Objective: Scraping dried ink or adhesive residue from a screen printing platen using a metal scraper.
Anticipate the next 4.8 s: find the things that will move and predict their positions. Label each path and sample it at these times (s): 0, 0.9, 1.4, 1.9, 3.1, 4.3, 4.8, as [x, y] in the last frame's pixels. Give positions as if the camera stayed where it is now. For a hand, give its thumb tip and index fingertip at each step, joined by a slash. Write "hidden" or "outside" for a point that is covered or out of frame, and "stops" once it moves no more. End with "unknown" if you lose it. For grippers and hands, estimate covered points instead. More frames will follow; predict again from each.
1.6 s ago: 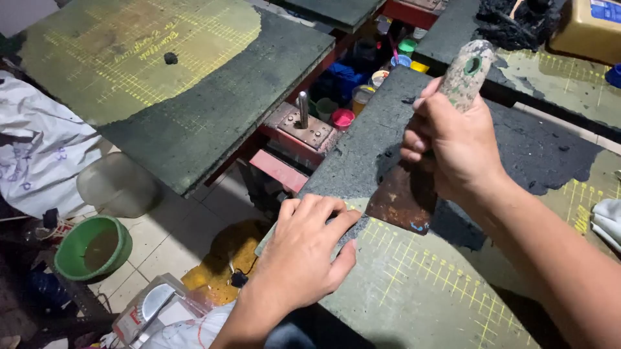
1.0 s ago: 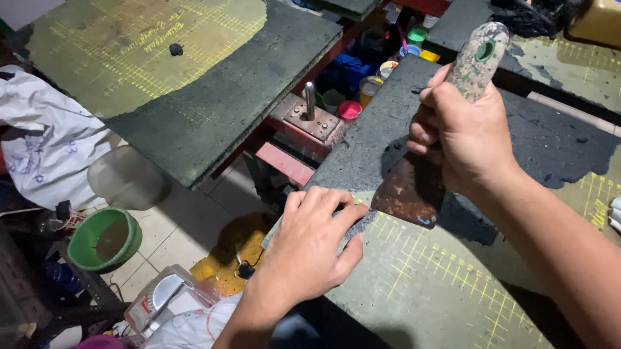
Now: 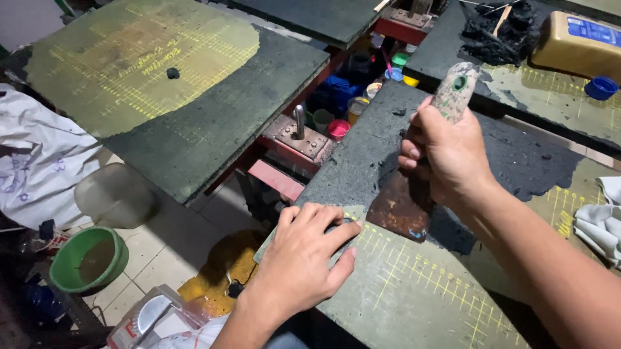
rusty metal scraper: [407, 194] [402, 193] [400, 195] [394, 191] [390, 190] [382, 193] [387, 186]
right hand: [415, 100]/[429, 122] [413, 100]/[430, 129] [408, 106]/[422, 127] [407, 104]/[421, 118] [436, 75]/[411, 107] [422, 87]/[402, 117] [436, 76]/[419, 108]

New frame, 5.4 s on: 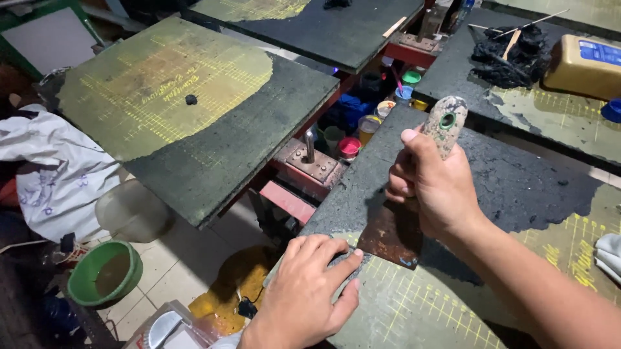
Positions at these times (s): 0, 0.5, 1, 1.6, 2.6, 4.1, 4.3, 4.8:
rusty metal scraper: [396, 223] [397, 226] [408, 222] [408, 229] [413, 211] [416, 208] [396, 226] [405, 230]
right hand: [402, 133]/[427, 161] [424, 121]/[419, 145] [409, 131]/[430, 154] [407, 145]/[434, 171] [424, 112]/[421, 138] [455, 109]/[468, 144] [420, 138]/[432, 165] [416, 144]/[437, 165]

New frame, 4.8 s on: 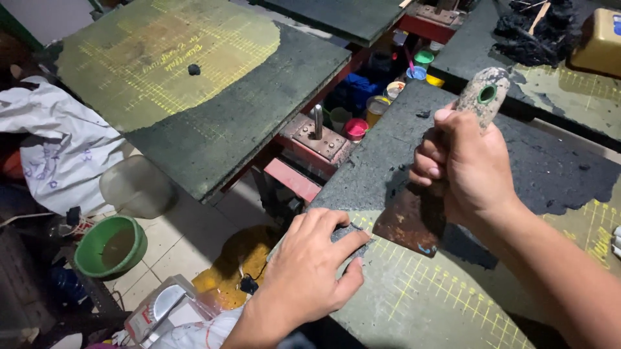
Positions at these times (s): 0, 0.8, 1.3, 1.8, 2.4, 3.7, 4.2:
rusty metal scraper: [417, 207] [418, 218] [416, 217] [407, 210] [407, 204] [389, 202] [388, 200]
left hand: [357, 261]/[365, 238] [357, 259]/[364, 233] [354, 255]/[364, 232] [348, 254]/[358, 239] [344, 252]/[354, 240] [352, 206]/[348, 213] [352, 204]/[350, 208]
right hand: [435, 116]/[457, 139] [433, 122]/[457, 148] [428, 125]/[457, 153] [423, 116]/[445, 144] [426, 116]/[441, 126] [411, 111]/[422, 131] [413, 104]/[425, 134]

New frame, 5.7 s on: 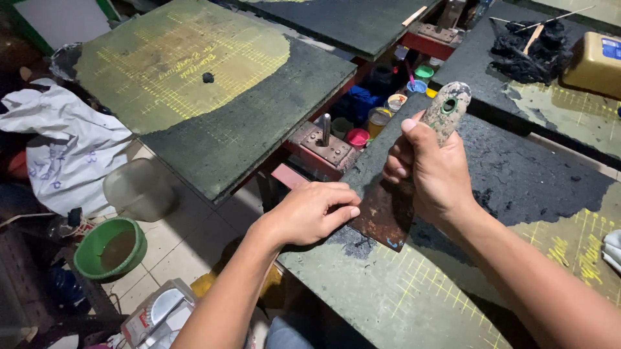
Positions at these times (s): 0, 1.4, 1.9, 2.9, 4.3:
rusty metal scraper: [390, 206] [410, 227] [431, 261] [429, 273] [424, 281]
left hand: [355, 210]/[349, 217] [371, 206]/[368, 218] [355, 260]/[375, 245] [356, 265]/[371, 228] [360, 265]/[364, 242]
right hand: [402, 121]/[413, 136] [456, 222]/[420, 188] [469, 280]/[433, 241] [454, 294]/[427, 250] [454, 299]/[426, 256]

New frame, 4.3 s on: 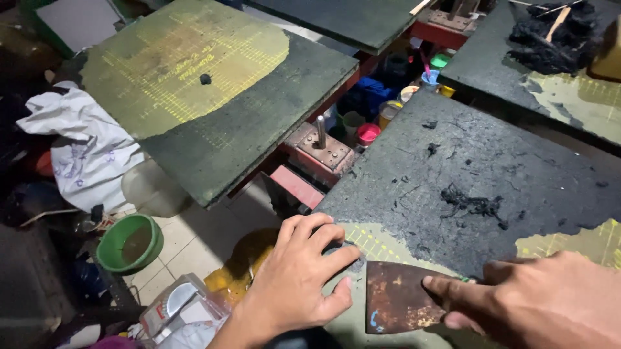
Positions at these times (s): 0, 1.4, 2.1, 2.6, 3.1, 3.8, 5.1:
rusty metal scraper: [419, 299] [421, 297] [417, 293] [412, 291] [417, 295] [427, 288] [441, 256]
left hand: [347, 282]/[353, 256] [336, 272]/[352, 264] [339, 276]/[351, 270] [337, 277]/[351, 270] [339, 281]/[352, 270] [339, 281]/[353, 262] [339, 269]/[357, 237]
right hand: [451, 321]/[424, 271] [455, 332]/[428, 271] [448, 325]/[422, 265] [440, 323]/[417, 263] [445, 323]/[429, 266] [462, 320]/[440, 263] [473, 279]/[457, 240]

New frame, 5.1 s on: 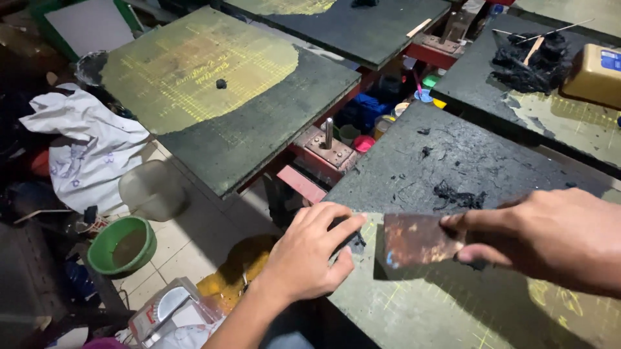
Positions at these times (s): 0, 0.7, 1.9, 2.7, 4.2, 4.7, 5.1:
rusty metal scraper: [435, 238] [411, 259] [407, 257] [400, 251] hidden hidden hidden
left hand: [346, 249]/[362, 221] [347, 246]/[351, 240] [344, 248]/[353, 241] [349, 251]/[354, 239] [346, 257]/[364, 250] [342, 258]/[356, 250] [337, 253]/[358, 236]
right hand: [463, 256]/[448, 225] [443, 273]/[443, 255] [430, 276]/[436, 255] [420, 271]/[425, 249] unknown

